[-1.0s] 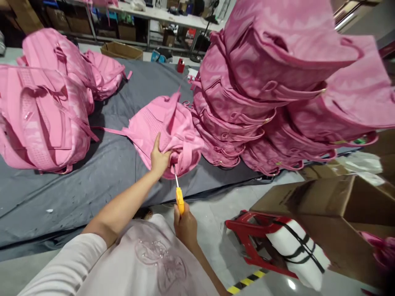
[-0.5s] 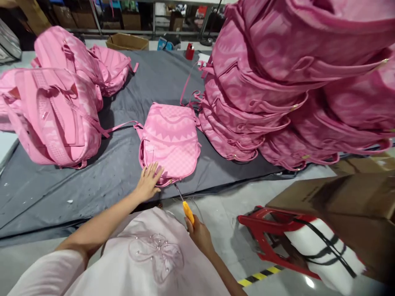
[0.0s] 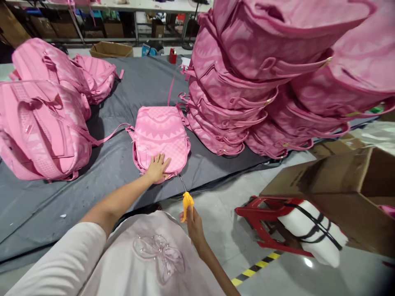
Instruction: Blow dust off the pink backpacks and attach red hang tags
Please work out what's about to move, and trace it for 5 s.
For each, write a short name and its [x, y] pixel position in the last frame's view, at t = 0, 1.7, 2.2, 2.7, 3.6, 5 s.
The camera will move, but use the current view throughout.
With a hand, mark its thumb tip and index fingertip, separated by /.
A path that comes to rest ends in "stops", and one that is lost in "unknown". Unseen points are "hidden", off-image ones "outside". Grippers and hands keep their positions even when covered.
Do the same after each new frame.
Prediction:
yellow air blow gun: [188, 204] hidden [187, 183] [188, 187] [190, 193] [171, 214]
pink patterned backpack: [160, 141] [151, 159] [148, 159] [149, 157] [151, 157] hidden
left hand: [167, 172]/[170, 159] [146, 139]/[141, 148] [132, 136]/[131, 145] [142, 136]/[138, 145] [141, 136]/[141, 132] unknown

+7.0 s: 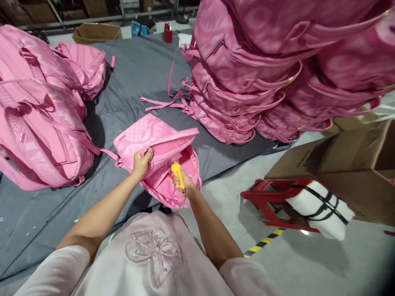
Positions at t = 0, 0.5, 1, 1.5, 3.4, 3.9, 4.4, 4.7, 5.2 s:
yellow air blow gun: [177, 172] [165, 178] [172, 170] [182, 153] hidden hidden [131, 159] [141, 163] [127, 141]
pink patterned backpack: [158, 158] [154, 150] [160, 146] [162, 148] [167, 117] stops
pink patterned backpack: [42, 136] [42, 136] [42, 136] [42, 136] [42, 136] [23, 146] [48, 178] [69, 183] [87, 181]
left hand: [152, 148]/[148, 158] [147, 132]/[140, 143] [158, 133]/[154, 142] [181, 186]/[177, 184] [156, 143]/[141, 138] [78, 163]/[67, 150] [116, 192]/[107, 177] [101, 186]/[81, 180] [94, 187]/[109, 185]
right hand: [176, 166]/[172, 178] [171, 171]/[170, 183] [171, 166]/[174, 176] [176, 151]/[184, 151] unknown

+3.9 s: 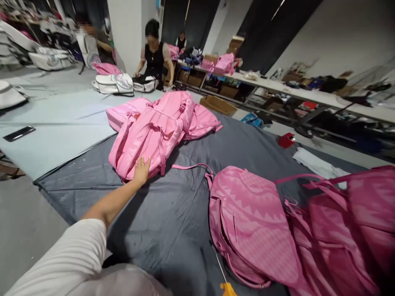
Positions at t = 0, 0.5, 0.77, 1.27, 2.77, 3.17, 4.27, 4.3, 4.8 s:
yellow air blow gun: hidden [188, 228] [192, 243] [198, 207] [228, 249] [209, 263] [167, 294] [167, 294] outside
pink patterned backpack: [142, 146] [141, 190] [143, 204] [156, 221] [164, 224] [164, 224] [162, 217] stops
left hand: [144, 172]/[149, 158] [147, 233]/[153, 211] [141, 208]/[137, 188] [139, 206]/[146, 216] [157, 230]/[162, 232] [172, 248]/[172, 226] [142, 210]/[145, 217] [142, 209]/[144, 217] [135, 196]/[148, 210]

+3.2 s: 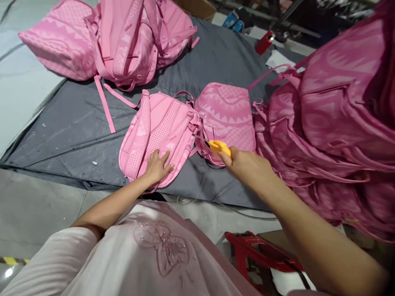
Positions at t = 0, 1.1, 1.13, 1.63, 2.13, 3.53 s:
yellow air blow gun: [200, 158] [175, 188] [174, 188] [176, 191] [177, 210] [162, 200]
pink patterned backpack: [158, 140] [156, 137] [156, 137] [158, 137] [157, 134] [134, 121]
left hand: [170, 162]/[167, 149] [137, 148]/[141, 152] [136, 147]/[140, 152] [124, 139]/[142, 146] [132, 140]/[146, 146] [148, 153]/[155, 155]

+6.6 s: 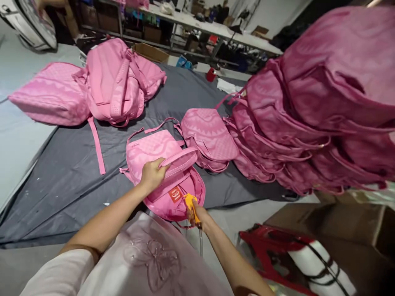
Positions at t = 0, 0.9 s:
yellow air blow gun: [191, 206] [174, 201]
right hand: [189, 195]/[189, 210] [175, 193]/[175, 207]

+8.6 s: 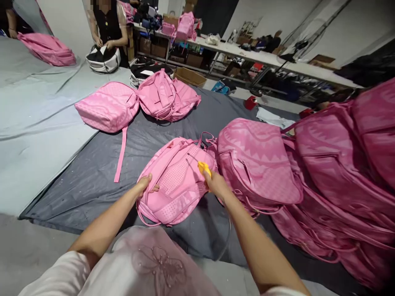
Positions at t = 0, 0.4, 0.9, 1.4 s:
left hand: [151, 174]/[156, 180] [151, 174]/[154, 180] [159, 182]/[157, 177] [183, 211]/[185, 193]

